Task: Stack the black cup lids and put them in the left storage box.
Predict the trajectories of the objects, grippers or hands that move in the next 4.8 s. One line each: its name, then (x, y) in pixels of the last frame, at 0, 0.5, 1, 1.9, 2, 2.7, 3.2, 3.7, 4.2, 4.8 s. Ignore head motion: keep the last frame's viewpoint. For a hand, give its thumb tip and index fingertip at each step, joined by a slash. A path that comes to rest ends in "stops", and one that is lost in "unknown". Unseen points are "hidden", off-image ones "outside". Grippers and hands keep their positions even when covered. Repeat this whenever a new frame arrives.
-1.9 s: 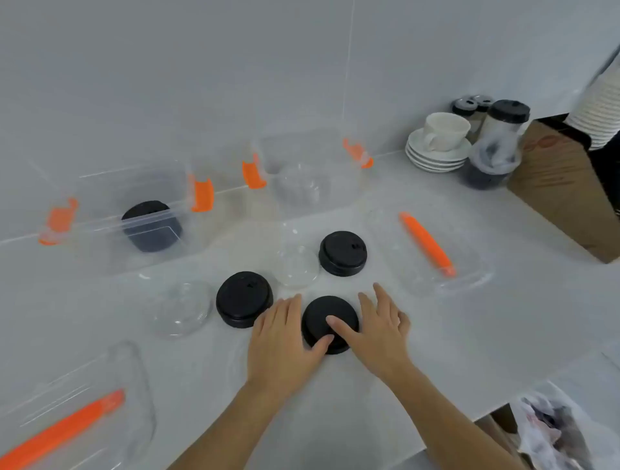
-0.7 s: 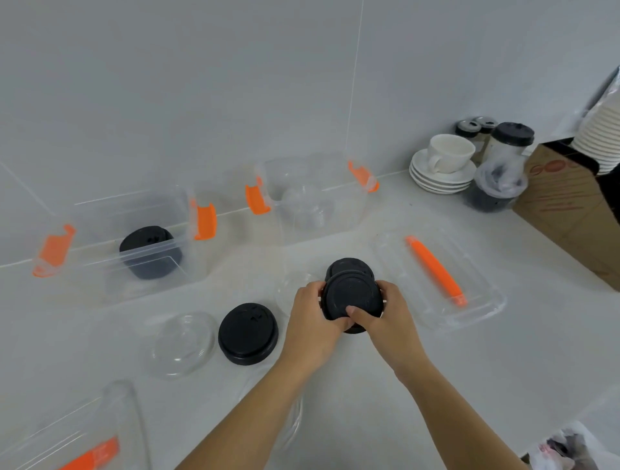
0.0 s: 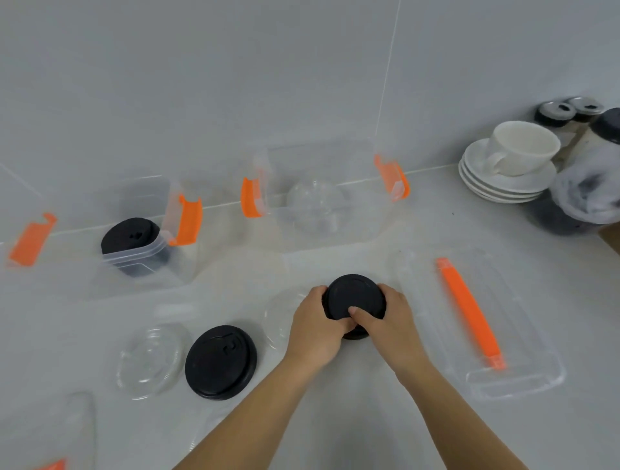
black cup lid: (354, 303) (356, 307) (343, 284) (203, 341) (203, 344) (208, 353) (192, 340) (94, 293) (20, 170) (92, 205)
black cup lid: (221, 361) (221, 361) (221, 361) (221, 361) (221, 361) (219, 391) hidden hidden hidden hidden
left hand: (357, 318)/(341, 292) (360, 329)/(347, 294) (349, 307)/(324, 266) (179, 328)/(196, 328) (180, 331)/(193, 330) (208, 341)/(213, 342) (189, 323)/(192, 317) (84, 268)/(102, 263) (7, 146)/(36, 173) (93, 194)/(104, 206)
right hand: (347, 308)/(360, 291) (349, 313)/(361, 291) (335, 286)/(353, 255) (188, 355)/(210, 314) (189, 360)/(208, 322) (191, 364)/(218, 326) (177, 354)/(204, 305) (113, 276)/(117, 250) (27, 154)/(58, 153) (87, 197)/(114, 202)

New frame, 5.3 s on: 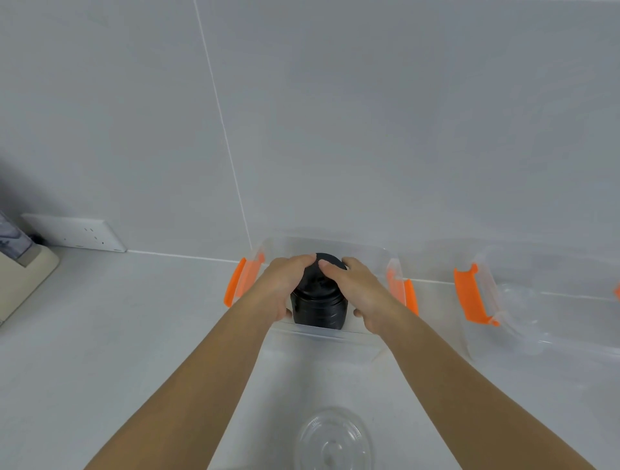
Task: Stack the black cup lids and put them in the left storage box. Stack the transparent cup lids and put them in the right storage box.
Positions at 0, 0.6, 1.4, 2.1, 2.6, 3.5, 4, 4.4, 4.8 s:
transparent cup lid: (332, 444) (332, 444) (332, 444) (331, 454) (354, 431) outside outside outside outside
left hand: (318, 256)/(312, 263) (309, 266)/(284, 238) (321, 454)/(292, 382) outside/(310, 418) outside/(333, 411) outside outside outside outside
right hand: (320, 260)/(332, 259) (343, 267)/(379, 227) outside/(371, 389) outside/(351, 405) outside/(381, 397) outside outside outside outside

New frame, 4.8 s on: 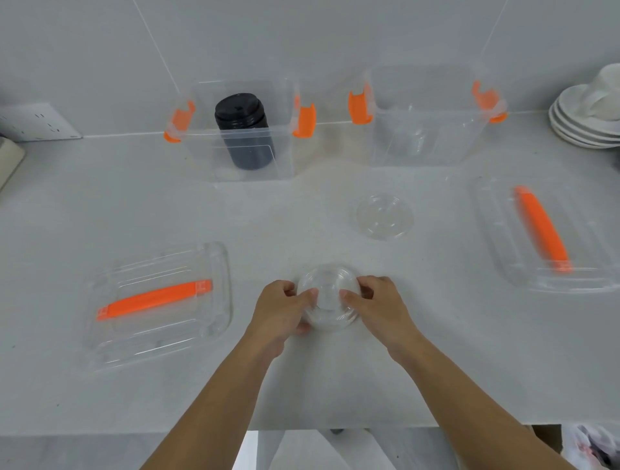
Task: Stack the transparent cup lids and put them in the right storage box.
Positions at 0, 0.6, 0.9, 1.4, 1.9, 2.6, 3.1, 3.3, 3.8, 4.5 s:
transparent cup lid: (328, 294) (330, 261) (351, 211) (392, 193) (386, 206) (387, 209) (397, 194) (406, 175) (453, 38) (416, 91)
left hand: (315, 289)/(307, 297) (316, 258)/(299, 253) (336, 208)/(323, 206) (383, 188)/(369, 192) (378, 200)/(368, 202) (383, 209)/(378, 203) (394, 190)/(377, 193) (399, 170)/(385, 171) (444, 39)/(422, 46) (417, 71)/(404, 85)
right hand: (339, 293)/(349, 303) (339, 262)/(355, 238) (362, 213)/(379, 195) (402, 196)/(415, 188) (393, 206)/(404, 202) (389, 207)/(401, 194) (401, 192)/(408, 200) (412, 170)/(415, 188) (458, 42)/(460, 46) (417, 87)/(421, 93)

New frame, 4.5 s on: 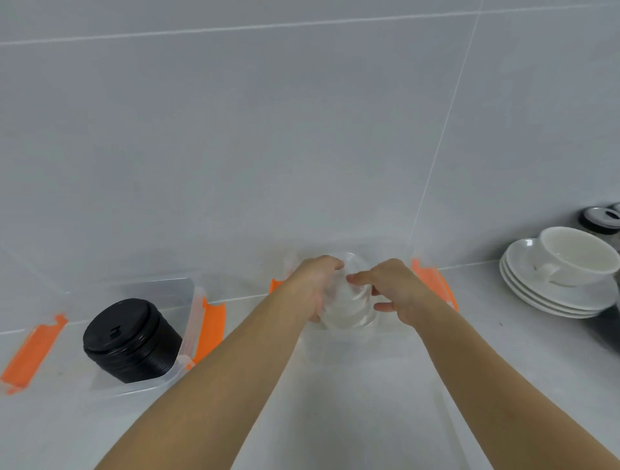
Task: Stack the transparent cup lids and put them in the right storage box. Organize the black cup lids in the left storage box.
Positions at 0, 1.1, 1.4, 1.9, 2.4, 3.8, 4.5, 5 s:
left hand: (343, 263)/(334, 268) (348, 262)/(337, 277) (348, 256)/(329, 265) (314, 235)/(311, 243) (86, 252)/(97, 247) (115, 321)/(130, 320) (116, 332)/(137, 315) (110, 312)/(126, 311)
right hand: (346, 279)/(355, 278) (354, 273)/(372, 271) (357, 271)/(376, 262) (347, 242)/(365, 229) (172, 264)/(199, 237) (123, 312)/(154, 319) (125, 329)/(134, 328) (119, 308)/(113, 323)

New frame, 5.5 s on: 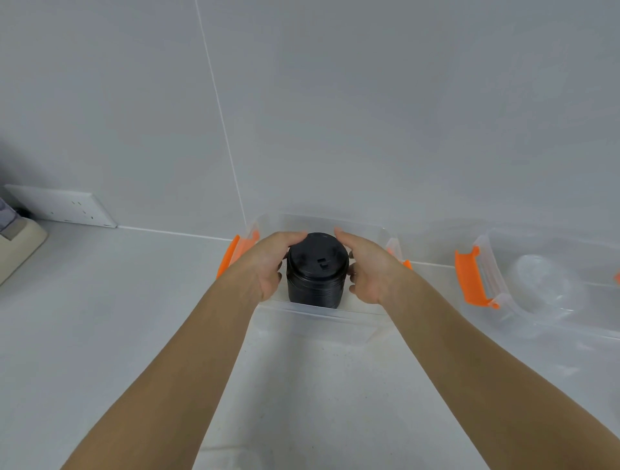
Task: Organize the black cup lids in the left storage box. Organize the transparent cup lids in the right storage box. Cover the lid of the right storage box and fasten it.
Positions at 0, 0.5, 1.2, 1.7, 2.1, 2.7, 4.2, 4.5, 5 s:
left hand: (311, 235)/(305, 238) (367, 174)/(367, 185) (604, 242)/(585, 253) (543, 258)/(487, 268) (516, 279)/(494, 289) (514, 281)/(497, 291) outside outside outside
right hand: (332, 229)/(333, 246) (434, 195)/(428, 204) outside (582, 263)/(565, 271) (569, 278)/(549, 280) (566, 285)/(550, 287) outside outside outside

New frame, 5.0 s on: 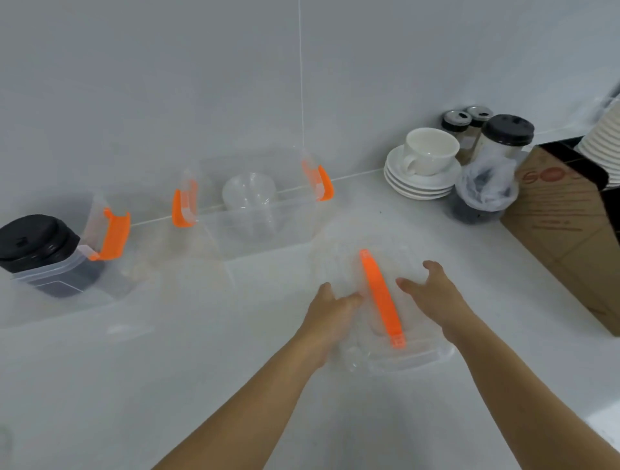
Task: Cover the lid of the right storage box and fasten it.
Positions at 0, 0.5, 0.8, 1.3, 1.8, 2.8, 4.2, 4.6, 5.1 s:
clear box lid with orange handle: (383, 298) (356, 229) (298, 180) (245, 148) (269, 131) (257, 173) (261, 190) stops
left hand: (362, 288)/(343, 281) (304, 233)/(283, 214) (236, 193)/(216, 178) (221, 172)/(197, 159) (117, 164)/(167, 165) (190, 188)/(197, 182) (190, 192)/(178, 217) (193, 198)/(185, 196) (189, 197)/(188, 200)
right hand: (396, 275)/(422, 259) (390, 194)/(397, 182) (355, 145)/(365, 135) (300, 151)/(331, 141) (325, 128)/(333, 121) (305, 154)/(309, 140) (299, 171)/(313, 182) (307, 168)/(317, 170) (309, 167)/(315, 176)

